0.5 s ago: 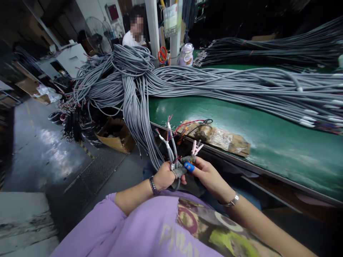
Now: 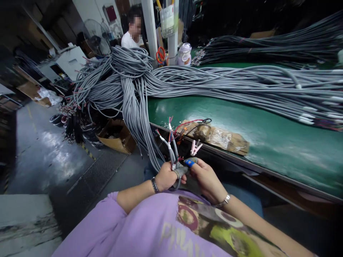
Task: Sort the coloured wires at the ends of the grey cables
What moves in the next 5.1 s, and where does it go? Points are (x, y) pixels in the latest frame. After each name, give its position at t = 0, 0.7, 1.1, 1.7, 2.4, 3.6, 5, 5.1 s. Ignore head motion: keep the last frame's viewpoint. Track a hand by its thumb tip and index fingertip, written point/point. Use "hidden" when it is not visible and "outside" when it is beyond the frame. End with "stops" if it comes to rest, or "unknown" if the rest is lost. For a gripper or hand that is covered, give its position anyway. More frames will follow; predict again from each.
bunch of grey cables with coloured wire ends: (174, 158) (174, 160) (172, 160) (168, 158) (177, 152) (175, 152) (174, 155) (173, 157)
left hand: (190, 168)/(185, 174) (191, 171)/(184, 172) (188, 168)/(184, 173) (186, 164)/(181, 168) (196, 159)/(191, 161) (196, 158)/(191, 163) (192, 162)/(187, 168) (192, 165)/(187, 171)
right hand: (187, 159)/(190, 164) (183, 165)/(186, 168) (186, 165)/(186, 168) (194, 164)/(193, 169) (199, 139)/(192, 145) (200, 141)/(191, 146) (202, 146)/(192, 155) (197, 154)/(192, 160)

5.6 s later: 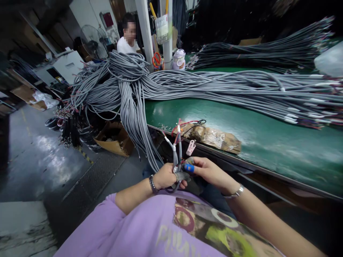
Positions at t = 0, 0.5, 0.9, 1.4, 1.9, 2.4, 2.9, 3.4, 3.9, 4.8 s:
bunch of grey cables with coloured wire ends: (177, 159) (175, 159) (165, 157) (165, 156) (167, 158) (166, 158) (173, 149) (176, 149) (175, 152) (175, 152)
left hand: (193, 177)/(187, 179) (192, 172)/(186, 174) (182, 162)/(180, 167) (181, 159)/(179, 164) (185, 164)/(182, 169) (183, 162)/(179, 168) (190, 160)/(186, 163) (192, 161)/(187, 163) (194, 165)/(186, 169) (193, 160)/(189, 166)
right hand: (187, 167)/(187, 169) (184, 165)/(187, 168) (183, 162)/(187, 166) (184, 168)/(187, 171) (183, 161)/(185, 165) (187, 161)/(187, 165) (195, 146)/(192, 153) (197, 140)/(189, 149) stops

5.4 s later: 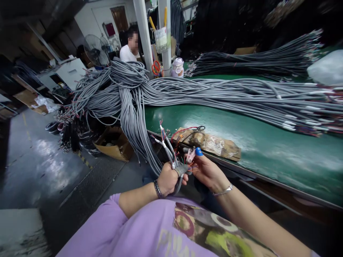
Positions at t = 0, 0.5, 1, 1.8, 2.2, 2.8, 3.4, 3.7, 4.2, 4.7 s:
bunch of grey cables with coloured wire ends: (171, 158) (169, 160) (169, 159) (171, 163) (181, 167) (173, 164) (167, 164) (169, 166) (173, 167) (164, 164)
left hand: (190, 164)/(187, 170) (187, 167)/(184, 173) (186, 161)/(185, 169) (189, 172)/(186, 179) (196, 185)/(189, 184) (188, 175)/(184, 179) (184, 176)/(181, 179) (187, 178)/(183, 179) (188, 179)/(184, 180) (179, 167)/(177, 170)
right hand: (194, 148)/(188, 155) (197, 147)/(189, 154) (195, 149)/(189, 156) (190, 165)/(191, 170) (192, 168)/(192, 173) (189, 174)/(190, 177) (188, 169)/(185, 171) (182, 173)/(185, 176) (181, 172)/(184, 175) (183, 172)/(187, 177)

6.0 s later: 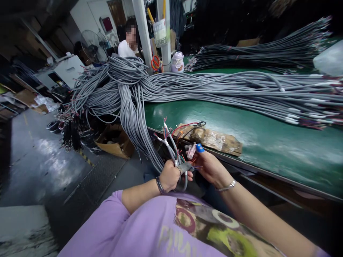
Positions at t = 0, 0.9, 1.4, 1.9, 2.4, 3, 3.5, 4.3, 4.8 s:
bunch of grey cables with coloured wire ends: (175, 156) (173, 156) (172, 161) (169, 159) (174, 156) (169, 158) (179, 165) (168, 157) (173, 155)
left hand: (193, 162)/(188, 166) (191, 160)/(188, 166) (190, 169)/(186, 174) (187, 166)/(183, 169) (192, 162)/(189, 165) (188, 165)/(184, 168) (196, 178)/(189, 177) (187, 163)/(183, 166) (191, 161)/(187, 166)
right hand: (196, 145)/(189, 151) (196, 143)/(188, 151) (190, 166)/(191, 168) (193, 154)/(193, 159) (195, 144)/(189, 150) (201, 160)/(189, 163) (191, 161)/(194, 165) (202, 147)/(191, 155) (195, 143)/(188, 148)

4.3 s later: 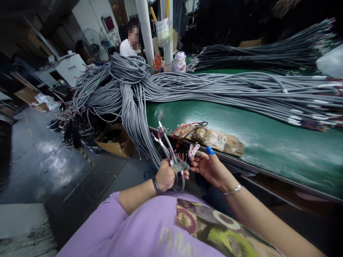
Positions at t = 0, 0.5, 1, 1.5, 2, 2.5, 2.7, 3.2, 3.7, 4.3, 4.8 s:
left hand: (189, 163)/(184, 165) (193, 161)/(189, 166) (191, 164)/(187, 168) (191, 159)/(188, 162) (194, 162)/(189, 164) (188, 163)/(186, 167) (187, 164)/(186, 167) (187, 165)/(185, 168) (187, 170)/(186, 168) (194, 164)/(192, 164) (189, 166)/(190, 166)
right hand: (203, 147)/(192, 155) (197, 143)/(189, 148) (198, 144)/(190, 150) (197, 144)/(192, 148) (198, 145)/(189, 148) (201, 151)/(192, 157) (191, 163)/(190, 166) (189, 162)/(192, 168) (192, 158)/(190, 162) (197, 142)/(188, 149) (205, 152)/(198, 158)

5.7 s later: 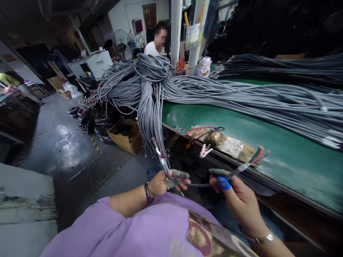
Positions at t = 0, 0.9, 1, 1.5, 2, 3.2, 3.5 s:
bunch of grey cables with coloured wire ends: (167, 170) (191, 165) (187, 160) (189, 164) (141, 149) (183, 163) (183, 164)
left hand: (180, 181)/(187, 179) (202, 187)/(205, 182) (199, 177)/(199, 173) (197, 186)/(197, 173) (152, 147)/(159, 158) (199, 173)/(194, 180) (199, 176)/(192, 181)
right hand: (218, 179)/(211, 178) (199, 164)/(195, 159) (201, 166)/(199, 158) (188, 175)/(188, 177) (188, 197)/(192, 202) (197, 166)/(197, 174) (194, 168)/(194, 174)

